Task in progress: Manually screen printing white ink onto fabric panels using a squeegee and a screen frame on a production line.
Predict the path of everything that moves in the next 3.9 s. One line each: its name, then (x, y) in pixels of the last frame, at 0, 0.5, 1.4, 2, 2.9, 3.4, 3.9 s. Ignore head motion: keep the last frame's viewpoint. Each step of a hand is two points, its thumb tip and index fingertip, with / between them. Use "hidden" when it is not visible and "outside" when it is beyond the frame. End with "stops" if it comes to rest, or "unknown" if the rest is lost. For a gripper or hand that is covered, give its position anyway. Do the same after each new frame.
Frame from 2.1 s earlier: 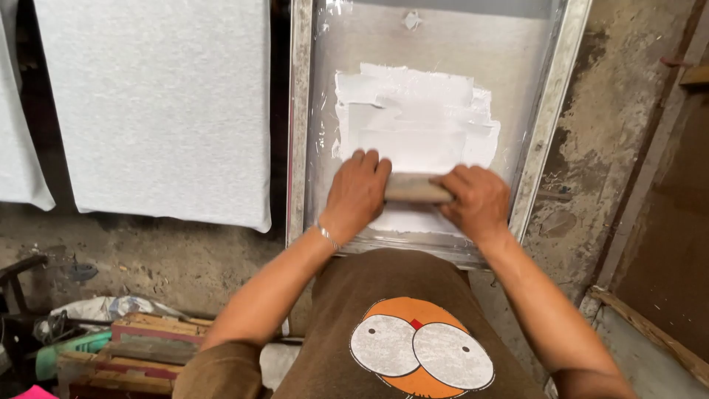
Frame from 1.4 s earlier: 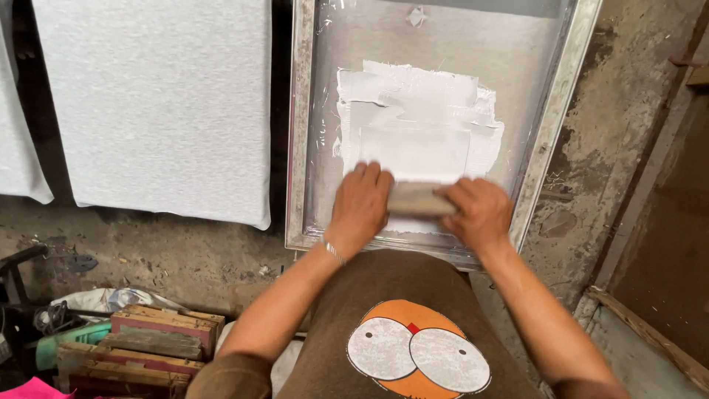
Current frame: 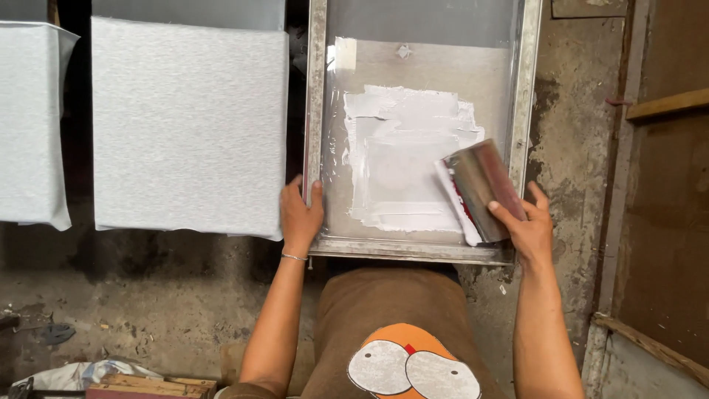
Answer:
wooden-handled squeegee: (480, 193) (534, 206) (392, 177) (379, 184) (368, 274) (372, 193) (370, 226)
metal screen printing frame: (419, 102) (446, 110) (319, 101) (330, 126) (363, 139) stops
left hand: (318, 184)/(301, 179) (331, 198)/(330, 198) (219, 183)/(218, 189) (227, 193)/(219, 195) (327, 271)/(333, 262) (335, 192)/(341, 185) (328, 220)/(339, 214)
right hand: (491, 205)/(503, 200) (537, 221)/(542, 218) (396, 193)/(408, 190) (387, 202)/(407, 200) (393, 279)/(394, 272) (387, 192)/(386, 184) (393, 236)/(387, 218)

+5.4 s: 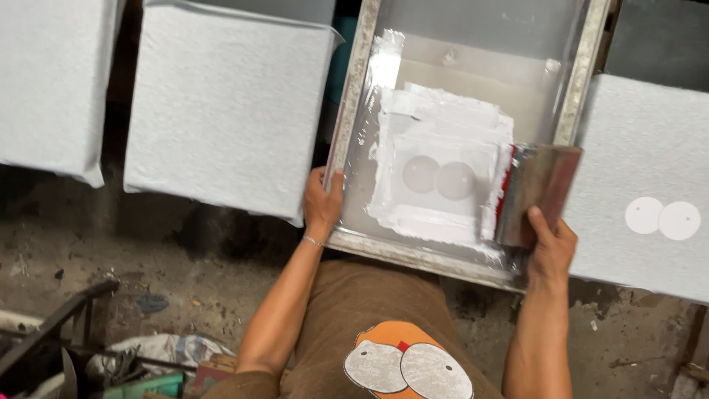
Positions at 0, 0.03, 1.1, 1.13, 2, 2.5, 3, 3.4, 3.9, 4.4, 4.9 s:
wooden-handled squeegee: (532, 196) (539, 202) (513, 230) (513, 230) (403, 189) (414, 109) (410, 148) (405, 233) (415, 174) (409, 219) (405, 218)
metal screen printing frame: (456, 111) (461, 114) (421, 124) (422, 126) (418, 115) stops
left hand: (340, 171)/(331, 172) (341, 174)/(334, 174) (280, 199)/(263, 197) (282, 198)/(265, 196) (372, 195)/(377, 179) (373, 109)/(386, 90) (363, 158)/(369, 139) (363, 220)/(372, 211) (374, 161)/(383, 153) (369, 206)/(379, 196) (362, 206)/(371, 198)
right hand: (529, 208)/(533, 216) (535, 213)/(539, 219) (519, 250)/(521, 255) (518, 249)/(520, 255) (426, 197)/(422, 182) (438, 115)/(437, 105) (423, 149)/(429, 136) (426, 239)/(425, 230) (435, 179)/(440, 173) (426, 235)/(432, 216) (422, 220)/(431, 216)

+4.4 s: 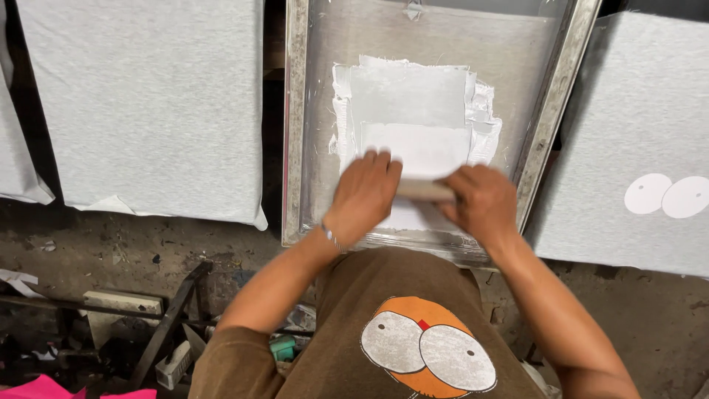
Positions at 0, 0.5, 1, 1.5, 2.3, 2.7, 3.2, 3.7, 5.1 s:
wooden-handled squeegee: (422, 190) (418, 188) (427, 192) (420, 143) (382, 214) (381, 205) (379, 202) (378, 204) (421, 146)
left hand: (384, 182)/(393, 172) (378, 181)/(385, 173) (389, 197)/(393, 182) (383, 134)/(393, 131) (367, 236)/(380, 223) (367, 226)/(379, 215) (362, 218)/(373, 209) (364, 221)/(377, 212) (381, 141)/(390, 135)
right hand: (438, 201)/(443, 183) (434, 188)/(442, 185) (441, 206)/(447, 191) (445, 139)/(443, 139) (416, 237)/(401, 211) (413, 233)/(400, 204) (410, 227)/(396, 198) (410, 230)/(397, 202) (445, 138)/(449, 141)

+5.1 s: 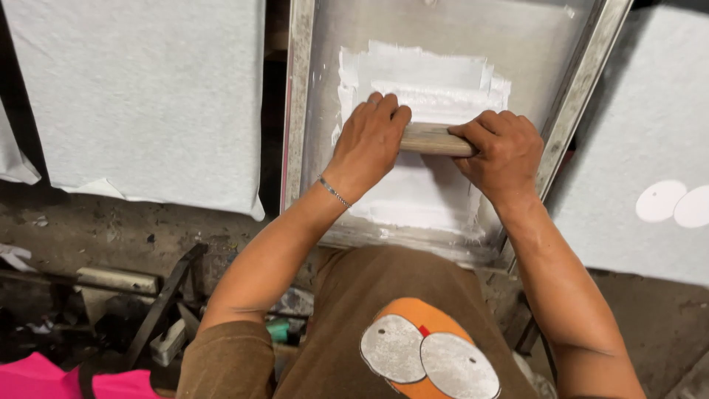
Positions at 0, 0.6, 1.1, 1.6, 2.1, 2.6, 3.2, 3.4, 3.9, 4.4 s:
wooden-handled squeegee: (431, 140) (422, 202) (419, 194) (490, 198) (534, 192) (462, 198) (455, 184) (453, 179) (353, 150) (379, 145)
metal screen printing frame: (436, 73) (436, 73) (436, 73) (437, 78) (440, 73) (377, 73) (369, 75) (362, 66) (383, 80) (383, 80)
left hand: (388, 132)/(398, 127) (381, 198)/(391, 191) (378, 192)/(388, 179) (299, 171)/(278, 159) (276, 173)/(286, 169) (218, 185)/(227, 183) (245, 176)/(236, 198) (252, 167)/(240, 165) (356, 182)/(341, 110) (338, 131)/(346, 121)
right hand: (456, 132)/(462, 136) (446, 213)/(448, 200) (442, 196)/(446, 194) (502, 216)/(515, 218) (526, 210)/(535, 200) (458, 218)/(472, 206) (461, 209)/(469, 193) (457, 200)/(469, 193) (384, 155)/(388, 147) (396, 151)/(398, 144)

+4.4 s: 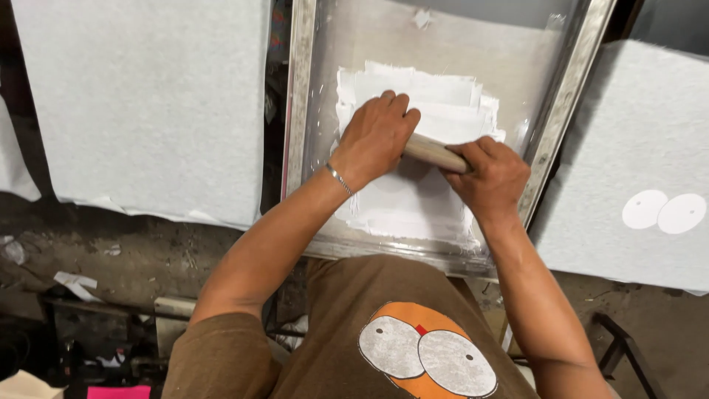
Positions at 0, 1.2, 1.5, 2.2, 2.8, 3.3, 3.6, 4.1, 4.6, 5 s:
wooden-handled squeegee: (432, 153) (423, 219) (431, 163) (441, 213) (521, 210) (325, 224) (288, 196) (264, 121) (215, 67) (212, 85)
metal screen printing frame: (432, 91) (432, 91) (432, 91) (432, 91) (438, 90) (256, 62) (242, 43) (253, 11) (279, 12) (279, 12)
left hand: (389, 140)/(402, 129) (383, 210)/(393, 205) (386, 155)/(394, 151) (386, 219)/(356, 174) (289, 195)/(289, 187) (60, 202)/(68, 189) (44, 176)/(61, 170) (40, 107)/(28, 93) (162, 49)/(167, 51) (176, 100)/(167, 68)
right hand: (448, 159)/(452, 152) (439, 224)/(443, 213) (447, 164)/(452, 157) (461, 231)/(475, 225) (516, 227)/(524, 227) (314, 249)/(339, 236) (276, 219)/(308, 216) (266, 151)/(293, 153) (267, 80)/(256, 71) (244, 90)/(239, 81)

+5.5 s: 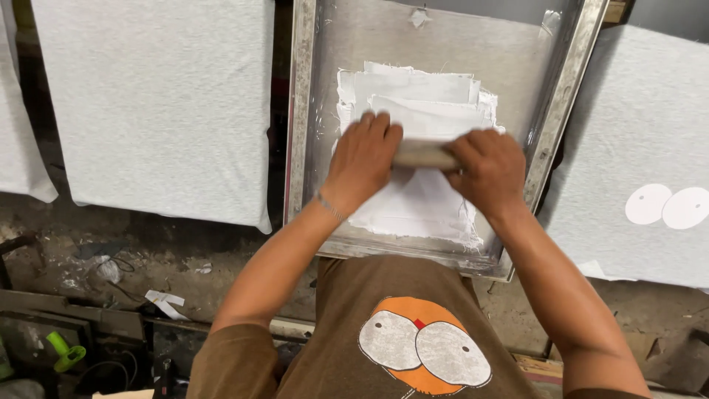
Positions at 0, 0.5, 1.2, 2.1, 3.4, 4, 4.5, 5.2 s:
wooden-handled squeegee: (422, 154) (412, 218) (415, 229) (525, 236) (460, 225) (470, 219) (448, 205) (448, 181)
metal screen printing frame: (430, 89) (430, 89) (430, 89) (424, 112) (381, 127) (383, 129) stops
left hand: (381, 154)/(391, 141) (378, 212)/(384, 206) (378, 230)/(382, 215) (269, 222)/(273, 218) (271, 224)/(262, 219) (295, 171)/(263, 146) (321, 171)/(305, 137) (345, 171)/(358, 142)
right hand: (450, 159)/(450, 149) (436, 229)/(435, 215) (435, 232)/(437, 227) (512, 249)/(516, 268) (459, 245)/(469, 247) (460, 247)/(471, 264) (439, 231)/(451, 239) (444, 210)/(463, 215)

